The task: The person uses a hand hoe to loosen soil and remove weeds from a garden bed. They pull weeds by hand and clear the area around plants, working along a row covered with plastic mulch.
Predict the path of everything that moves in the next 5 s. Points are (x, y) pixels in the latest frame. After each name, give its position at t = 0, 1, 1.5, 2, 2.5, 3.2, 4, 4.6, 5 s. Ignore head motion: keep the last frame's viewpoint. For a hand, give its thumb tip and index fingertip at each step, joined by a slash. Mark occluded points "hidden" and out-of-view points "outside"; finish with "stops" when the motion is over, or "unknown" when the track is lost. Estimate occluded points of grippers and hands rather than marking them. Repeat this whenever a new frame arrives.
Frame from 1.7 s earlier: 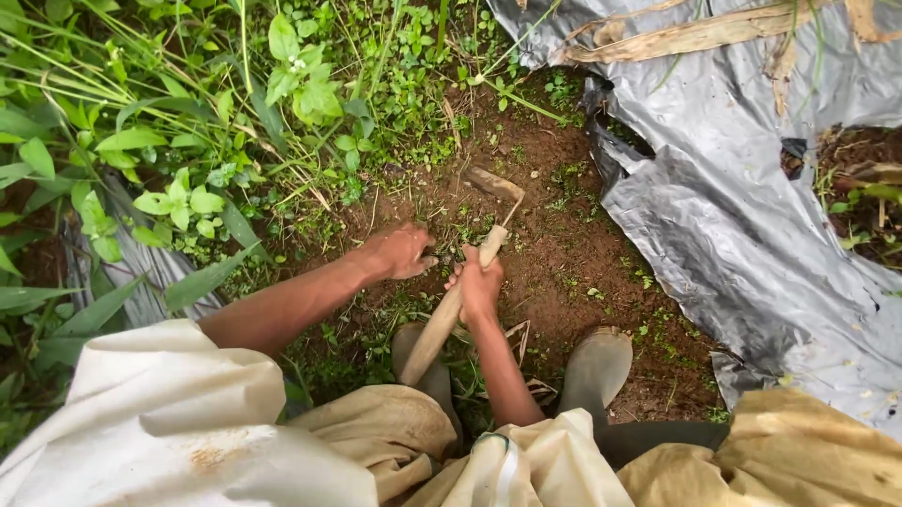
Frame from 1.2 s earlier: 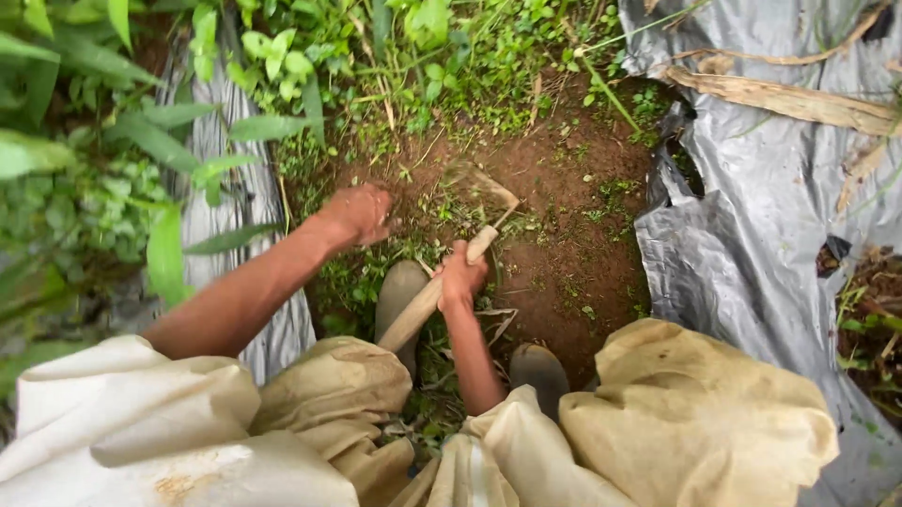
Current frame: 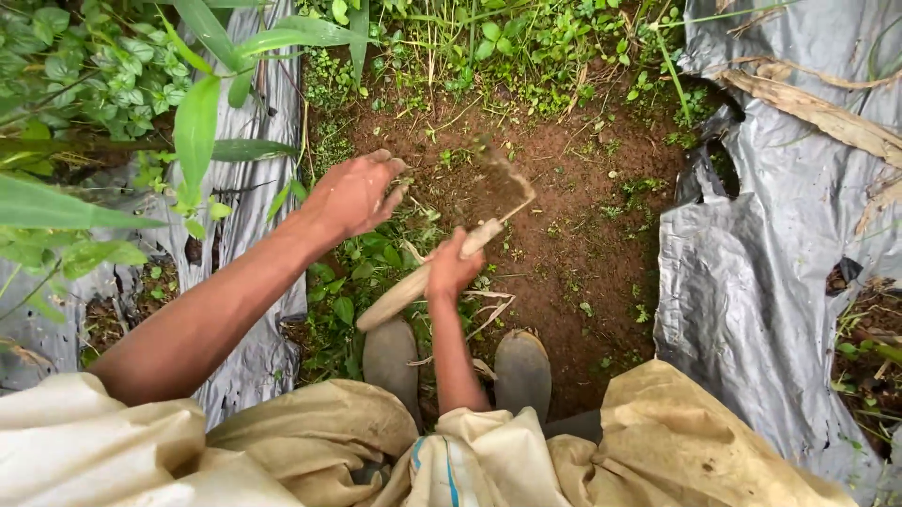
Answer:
hand hoe with wooden handle: (454, 255) (466, 289) (472, 260) (461, 210) (374, 126) (335, 123) (344, 111) (352, 132) (231, 90)
tall broad-leaved grass weed with long stalk: hidden hidden hidden hidden hidden (138, 156) (74, 225) (240, 280) (279, 268)
left hand: (394, 194)/(392, 177) (427, 240)/(450, 228) (412, 259)/(410, 256) (415, 208)/(418, 190) (259, 129)/(281, 127) (382, 254)/(355, 253) (163, 170)/(143, 167) (265, 225)/(259, 229) (301, 212)/(321, 218)
right hand: (458, 228)/(457, 234) (472, 268)/(469, 272) (469, 237)/(467, 243) (451, 188)/(450, 196) (372, 148)/(368, 146) (308, 151)/(317, 145) (309, 126)/(320, 123) (319, 146)/(331, 143) (220, 108)/(203, 95)

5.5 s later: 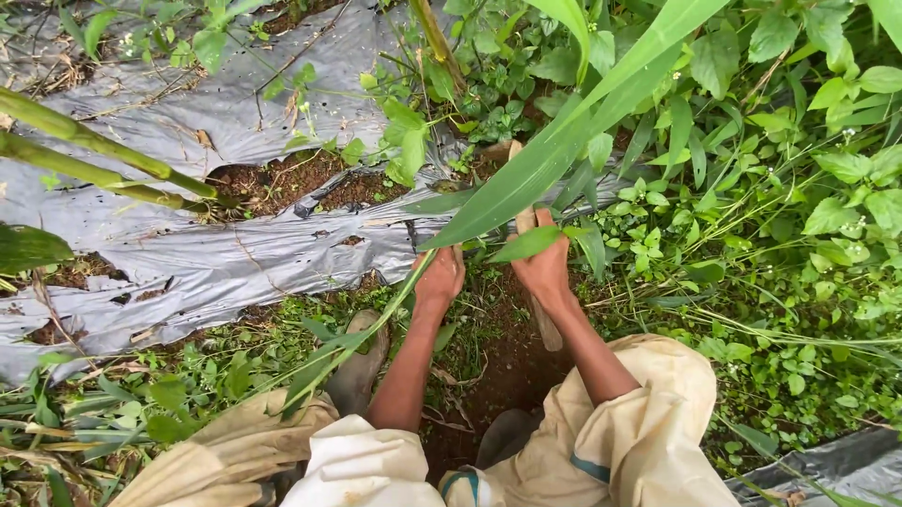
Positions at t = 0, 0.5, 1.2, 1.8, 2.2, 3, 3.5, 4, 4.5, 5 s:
hand hoe with wooden handle: (530, 237) (535, 229) (543, 220) (524, 226) (544, 219) (547, 202) (557, 233) (543, 222) (565, 218) (547, 213)
tall broad-leaved grass weed with long stalk: (423, 262) (425, 247) (429, 252) (425, 251) (425, 260) (425, 242) (426, 241) (420, 224) (412, 233) (402, 248)
left hand: (459, 245)/(455, 262) (460, 259)/(453, 262) (462, 256)/(451, 261) (458, 217)/(457, 228) (463, 221)/(463, 229) (468, 229)/(464, 221) (462, 225)/(458, 220) (449, 191)/(444, 204) (450, 200)/(440, 214) (456, 217)/(443, 223)
right hand: (513, 245)/(527, 215) (525, 234)/(533, 212) (527, 232)/(540, 213) (526, 253)/(534, 222) (534, 218)/(550, 240) (537, 207)/(544, 197) (547, 219)/(552, 202) (539, 237)/(549, 221) (546, 217)/(553, 215) (539, 233)/(550, 225)

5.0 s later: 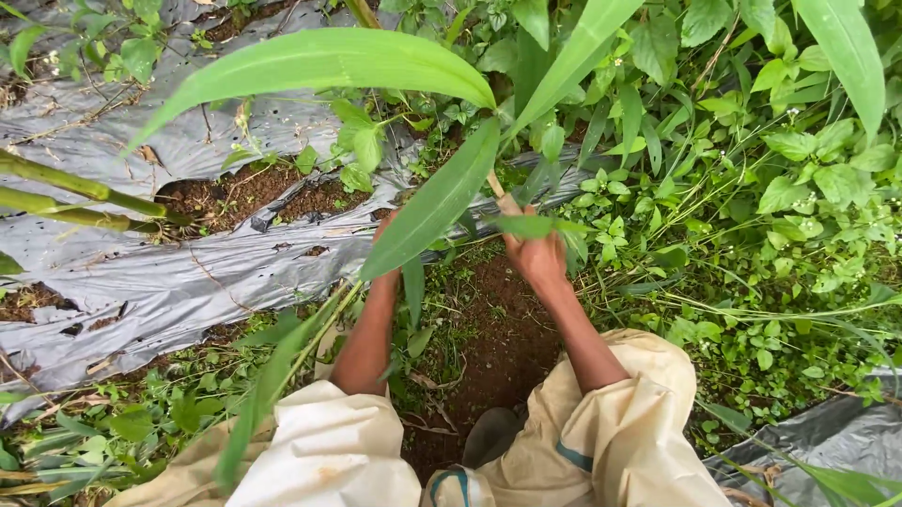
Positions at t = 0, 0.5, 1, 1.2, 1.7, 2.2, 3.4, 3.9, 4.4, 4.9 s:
hand hoe with wooden handle: (516, 217) (514, 243) (504, 237) (506, 218) (543, 261) (512, 240) (516, 261) (515, 255) (524, 264) (519, 255)
tall broad-leaved grass weed with long stalk: (369, 265) (385, 259) (392, 277) (380, 273) (395, 283) (390, 258) (403, 283) (392, 304) (425, 300) (412, 285)
left hand: (424, 227)/(413, 234) (412, 251)/(405, 259) (424, 232)/(418, 245) (422, 236)/(418, 250) (424, 241)/(426, 266) (413, 216)/(413, 235) (429, 241)/(426, 248) (433, 251)/(421, 244) (461, 229)/(430, 211) (444, 211)/(436, 221)
right hand: (509, 237)/(520, 229) (491, 238)/(507, 225) (490, 244)/(500, 226) (489, 223)/(503, 206) (521, 247)/(532, 247) (502, 264)/(514, 229) (496, 272)/(515, 245) (493, 258)/(511, 238) (500, 256)/(517, 246) (497, 246)/(514, 232)

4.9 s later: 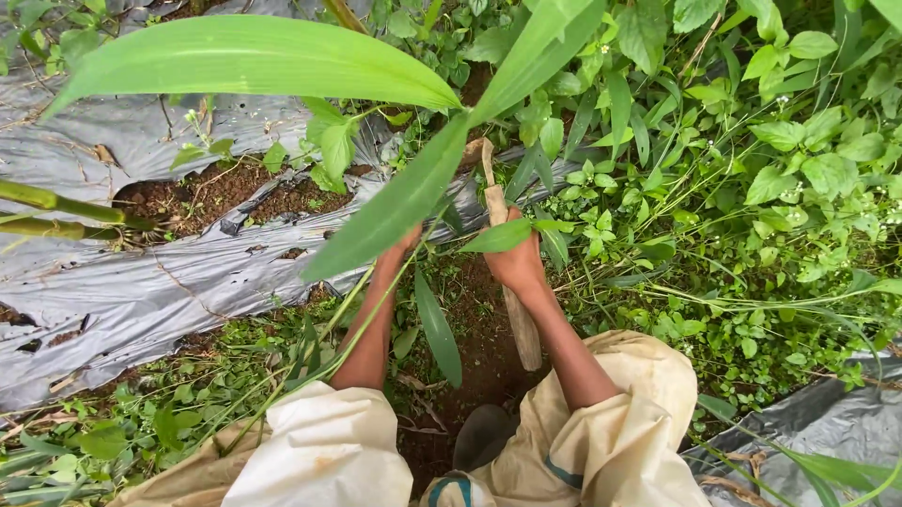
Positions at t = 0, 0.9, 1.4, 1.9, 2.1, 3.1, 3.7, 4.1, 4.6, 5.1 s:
hand hoe with wooden handle: (503, 242) (527, 228) (525, 272) (509, 289) (492, 279) (584, 280) (535, 284) (552, 282) (624, 257) (544, 211)
tall broad-leaved grass weed with long stalk: (395, 275) (372, 261) (421, 314) (345, 302) (355, 311) (433, 290) (499, 320) (489, 315) stops
small leafy weed clump: hidden hidden hidden hidden hidden hidden hidden hidden (519, 134) (432, 179)
left hand: (425, 198)/(417, 207) (409, 184)/(415, 191) (440, 232)/(444, 225) (354, 263)/(356, 256) (364, 302)/(371, 303) (443, 301)/(427, 286) (508, 340)/(501, 319) (501, 266)/(505, 257) (537, 187)/(545, 154) (465, 196)/(465, 196)
right hand: (480, 234)/(498, 219) (509, 223)/(516, 221) (509, 253)/(508, 255) (478, 268)/(494, 268) (457, 268)/(475, 262) (564, 258)/(565, 265) (518, 269)/(526, 262) (539, 271)/(538, 276) (604, 237)/(605, 250) (535, 192)/(537, 197)

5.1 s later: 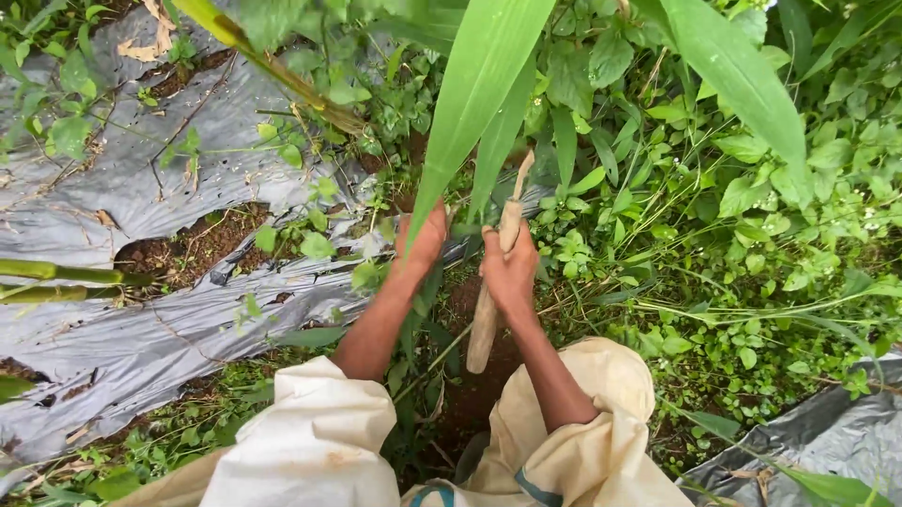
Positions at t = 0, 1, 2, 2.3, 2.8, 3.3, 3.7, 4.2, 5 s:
hand hoe with wooden handle: (503, 248) (502, 244) (528, 266) (530, 274) (484, 257) (443, 250) (433, 257) (491, 261) (491, 262)
small leafy weed clump: (411, 214) (430, 211) (450, 286) (411, 328) hidden hidden hidden hidden hidden
left hand: (443, 228)/(444, 228) (442, 212)/(436, 206) (427, 321)/(436, 300) (433, 371)/(431, 342) (401, 200)/(376, 162) (396, 208)/(397, 213) (389, 215)/(393, 216) (441, 347)/(436, 347) (409, 216)/(409, 209)
right hand: (492, 230)/(496, 234) (492, 233)/(492, 229) (523, 238)/(521, 242) (519, 249)/(518, 255) (473, 234)/(476, 245) (431, 230)/(429, 243) (415, 235)/(415, 250) (477, 233)/(478, 240) (479, 241)/(480, 250)

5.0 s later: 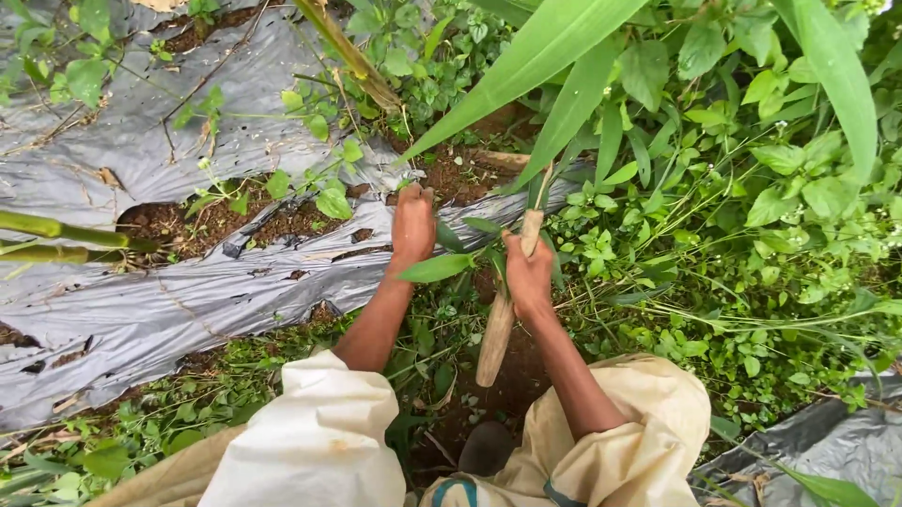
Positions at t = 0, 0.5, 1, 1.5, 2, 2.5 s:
hand hoe with wooden handle: (520, 259) (520, 255) (503, 265) (490, 258) (483, 260) (490, 256)
thin weed sprig with light green leaves: (317, 190) (317, 190) (317, 190) (323, 184) (334, 231) (365, 240)
left hand: (432, 205)/(432, 197) (440, 400)/(439, 390) (402, 214)/(402, 183) (383, 201)/(386, 177) (361, 200)/(363, 210) (374, 197)/(393, 233)
right hand: (510, 236)/(509, 246) (507, 231)/(508, 241) (486, 243)/(489, 254) (470, 240)/(474, 253) (460, 242)/(469, 255) (472, 234)/(475, 243)

